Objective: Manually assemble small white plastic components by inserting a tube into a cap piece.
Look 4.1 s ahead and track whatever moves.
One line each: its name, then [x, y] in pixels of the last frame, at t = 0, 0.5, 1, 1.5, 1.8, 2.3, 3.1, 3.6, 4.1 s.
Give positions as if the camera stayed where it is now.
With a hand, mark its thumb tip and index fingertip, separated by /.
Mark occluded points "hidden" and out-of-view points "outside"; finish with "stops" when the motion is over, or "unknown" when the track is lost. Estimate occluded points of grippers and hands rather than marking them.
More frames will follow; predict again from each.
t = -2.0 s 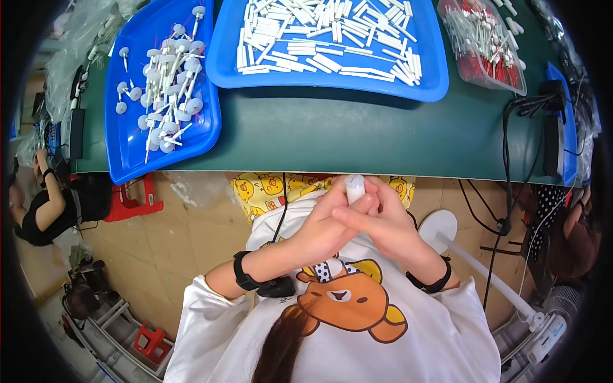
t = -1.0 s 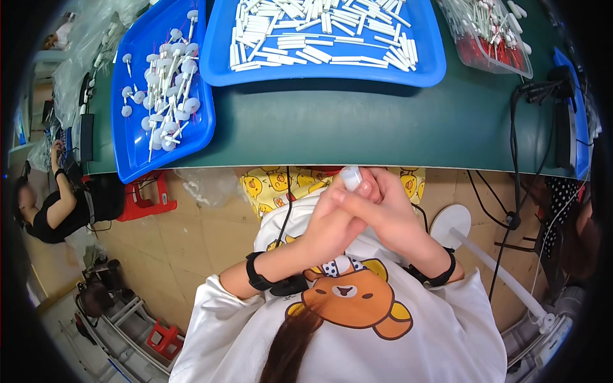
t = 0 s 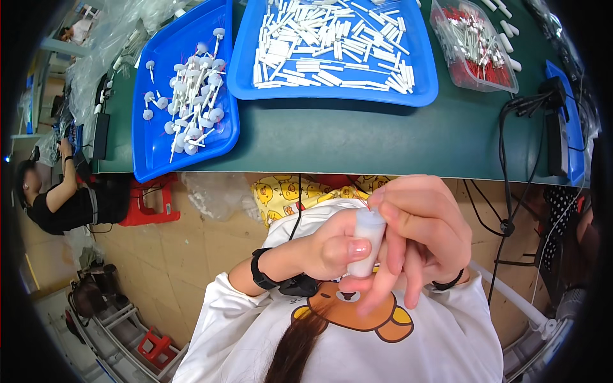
white capped cylinder with red wire: [366, 241] [378, 205] [374, 196] [345, 158] [208, 119] [172, 124] [158, 134] [163, 132] [154, 148]
left hand: [360, 242]/[391, 275] [363, 193]/[408, 207] [358, 185]/[398, 178] [331, 150]/[346, 107] [200, 108]/[198, 86] [175, 116]/[163, 105] [160, 131]/[147, 120] [145, 132]/[157, 111] [154, 146]/[142, 140]
right hand: [347, 270]/[386, 213] [361, 249]/[410, 158] [363, 231]/[391, 159] [362, 185]/[377, 156] outside outside outside [342, 106]/[331, 69] [284, 148]/[287, 136]

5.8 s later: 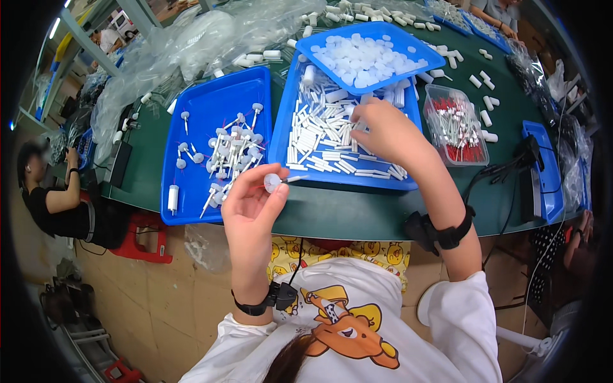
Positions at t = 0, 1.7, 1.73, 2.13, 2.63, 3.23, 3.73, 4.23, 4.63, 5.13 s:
translucent cap with white stem and red wire: [275, 182] [405, 195] [407, 195] [392, 218] [382, 210] [383, 207] [404, 223] [445, 204] [455, 126] [308, 118]
wide white plastic tube: hidden [376, 233] [375, 231] [375, 218] [376, 220] [375, 217] [394, 229] [428, 210] [451, 136] [414, 172]
left hand: [283, 186]/[276, 166] [382, 248]/[377, 207] [381, 248]/[379, 213] [378, 224]/[381, 202] [376, 219]/[380, 195] [375, 218]/[367, 199] [391, 241]/[386, 226] [396, 205]/[395, 205] [369, 192]/[370, 193] [375, 202]/[374, 201]
right hand: [358, 133]/[360, 121] [404, 199]/[402, 179] [408, 198]/[405, 177] [385, 228]/[387, 204] [377, 218]/[382, 196] [388, 208]/[384, 194] [388, 239]/[387, 208] [433, 206]/[430, 199] [438, 131]/[437, 114] [311, 125]/[308, 113]

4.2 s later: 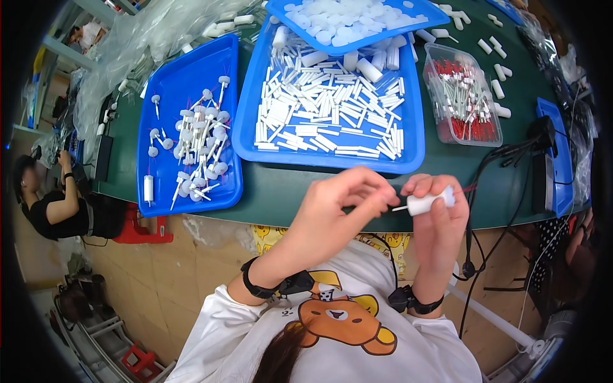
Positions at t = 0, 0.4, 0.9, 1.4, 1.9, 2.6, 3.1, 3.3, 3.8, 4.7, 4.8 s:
translucent cap with white stem and red wire: [446, 197] [466, 99] [281, 86] [338, 223] [414, 227] [396, 239] [376, 223] [370, 212] [362, 205] [345, 223] [341, 229]
wide white plastic tube: [424, 203] [460, 112] [405, 161] [334, 215] [384, 225] [371, 230] [352, 225] [348, 226] [352, 226] [340, 241] [338, 246]
left hand: [384, 194]/[384, 192] [353, 175]/[354, 176] [361, 187]/[359, 185] [284, 157]/[328, 135] [287, 202]/[264, 163] [351, 242]/[348, 214] [355, 244]/[344, 219] [359, 248]/[365, 218] [337, 211]/[382, 210] [342, 225]/[368, 217] [342, 227]/[369, 220]
right hand: [431, 200]/[427, 189] [441, 104]/[440, 80] [284, 95]/[281, 80] [341, 230]/[320, 206] [370, 255]/[384, 192] [355, 246]/[362, 220] [344, 237]/[343, 197] [347, 224]/[338, 182] [368, 219]/[366, 187] [355, 240]/[353, 220] [351, 249]/[349, 226]

